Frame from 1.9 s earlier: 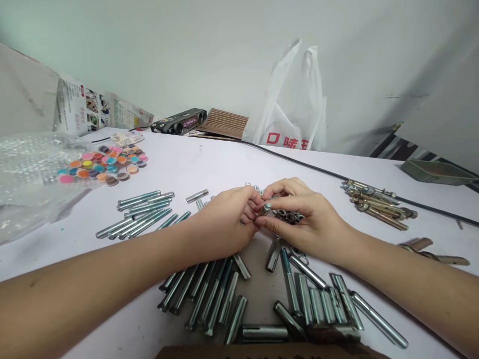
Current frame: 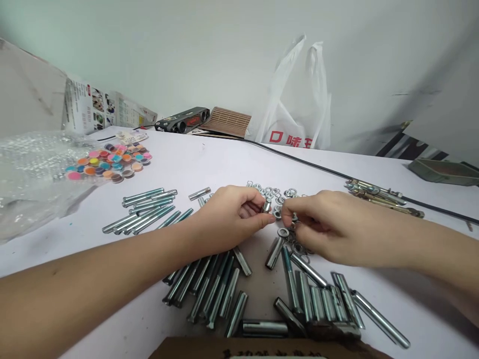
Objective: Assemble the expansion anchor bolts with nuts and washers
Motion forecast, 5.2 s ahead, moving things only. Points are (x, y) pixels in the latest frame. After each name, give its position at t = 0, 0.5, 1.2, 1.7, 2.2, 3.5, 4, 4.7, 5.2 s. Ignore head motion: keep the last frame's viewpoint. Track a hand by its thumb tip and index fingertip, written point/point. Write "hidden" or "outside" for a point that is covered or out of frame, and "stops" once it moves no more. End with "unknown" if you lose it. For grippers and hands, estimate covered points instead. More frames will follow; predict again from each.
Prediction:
flat steel washer: (283, 232) (285, 240) (279, 217) (280, 192) (269, 197) (269, 201) (267, 202) (268, 209) (268, 210)
steel hex nut: hidden hidden hidden hidden hidden hidden hidden (292, 184) (267, 209)
left hand: (278, 219)/(263, 221) (279, 220)/(263, 223) (277, 221)/(263, 223) (279, 219)/(263, 224) (278, 219)/(262, 225) (271, 218)/(278, 197) (271, 217)/(278, 202) (276, 222)/(263, 222) (272, 222)/(269, 221)
right hand: (304, 229)/(296, 236) (296, 244)/(305, 253) (287, 222)/(309, 237) (280, 196)/(278, 205) (272, 202)/(263, 202) (273, 203)/(262, 212) (273, 203)/(268, 221) (286, 198)/(278, 178) (271, 210)/(259, 202)

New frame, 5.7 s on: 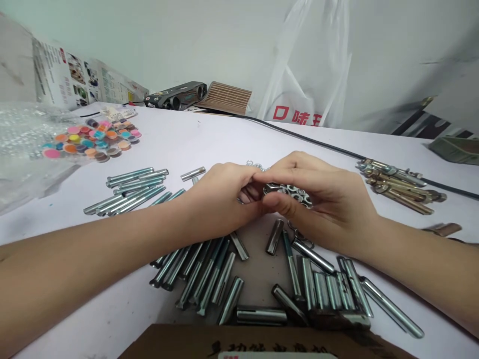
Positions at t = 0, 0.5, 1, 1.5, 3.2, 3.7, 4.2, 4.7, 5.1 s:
threaded steel anchor bolt: (292, 265) (292, 265) (292, 265) (292, 265) (292, 265) (292, 265) (292, 265) (279, 249) (289, 227)
slotted steel sleeve: (275, 236) (275, 236) (275, 236) (275, 236) (275, 236) (275, 236) (265, 237) (265, 238) (269, 221)
left hand: (269, 203)/(262, 205) (266, 206)/(254, 206) (269, 208)/(256, 206) (275, 209)/(258, 206) (269, 184)/(260, 199) (278, 210)/(267, 210) (267, 228)/(271, 225) (250, 242)/(269, 236) (266, 224)/(269, 224)
right hand: (270, 202)/(251, 182) (267, 206)/(270, 181) (285, 195)/(273, 188) (317, 179)/(312, 218) (373, 168)/(407, 156) unknown

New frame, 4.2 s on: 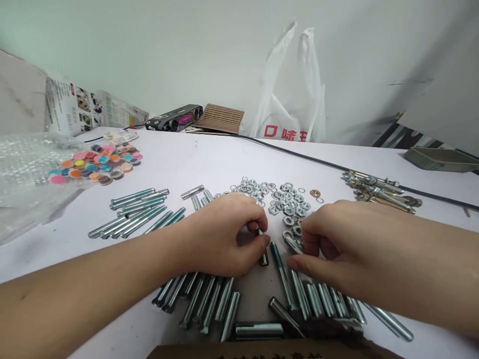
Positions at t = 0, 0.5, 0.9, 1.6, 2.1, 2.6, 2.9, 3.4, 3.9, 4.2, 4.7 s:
threaded steel anchor bolt: (282, 275) (276, 261) (283, 239) (262, 223) (263, 216) (269, 200) (264, 210) (263, 210) (264, 211) (265, 212) (258, 202)
slotted steel sleeve: (263, 249) (262, 251) (265, 234) (271, 188) (264, 197) (267, 204) (259, 216) (259, 219) (255, 212) (255, 213) (249, 202)
flat steel washer: hidden hidden hidden hidden hidden hidden hidden hidden hidden (271, 208) (259, 203)
left hand: (264, 241)/(267, 238) (249, 255)/(266, 249) (262, 237)/(265, 237) (276, 194)/(276, 192) (266, 207)/(263, 202) (263, 218)/(264, 212) (259, 225)/(257, 224) (261, 228)/(264, 212) (268, 223)/(263, 220) (269, 225)/(261, 220) (264, 212)/(252, 207)

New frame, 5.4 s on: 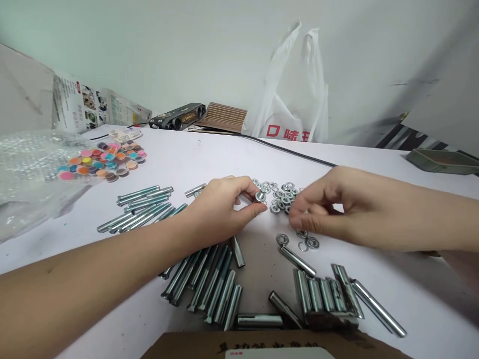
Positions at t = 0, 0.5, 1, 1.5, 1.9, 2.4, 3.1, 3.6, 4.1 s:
threaded steel anchor bolt: (260, 196) (263, 196) (259, 194) (260, 195) (259, 196) (262, 197) (263, 193) (262, 196) (268, 206)
flat steel washer: (260, 197) (264, 198) (259, 196) (260, 197) (259, 198) (262, 199) (262, 199) (261, 200) (266, 207)
thin steel lock washer: (292, 216) (265, 189) (259, 194) (260, 195) (260, 196) (263, 197) (263, 197) (262, 198) (268, 206)
steel hex nut: (282, 239) (282, 239) (282, 239) (282, 239) (283, 238) (267, 188) (264, 190) (263, 192) (269, 205)
left hand: (265, 205)/(256, 200) (269, 207)/(259, 204) (265, 207)/(257, 205) (264, 208)/(256, 210) (263, 208)/(255, 210) (265, 210)/(260, 213) stops
right hand: (297, 230)/(317, 240) (266, 193)/(280, 208) (303, 239)/(282, 240) (303, 245)/(281, 234) (296, 244)/(290, 241) (272, 198)/(269, 194) (279, 187)/(288, 200) (282, 185)/(264, 195) (306, 167)/(308, 221)

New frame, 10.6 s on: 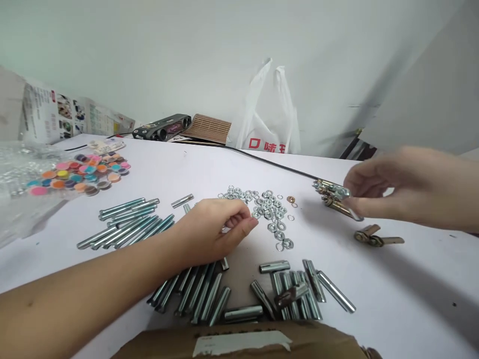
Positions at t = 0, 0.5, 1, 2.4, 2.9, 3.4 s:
left hand: (253, 220)/(247, 223) (249, 220)/(242, 223) (261, 230)/(219, 244) (252, 216)/(230, 239) (251, 216)/(223, 237) (254, 229)/(226, 244)

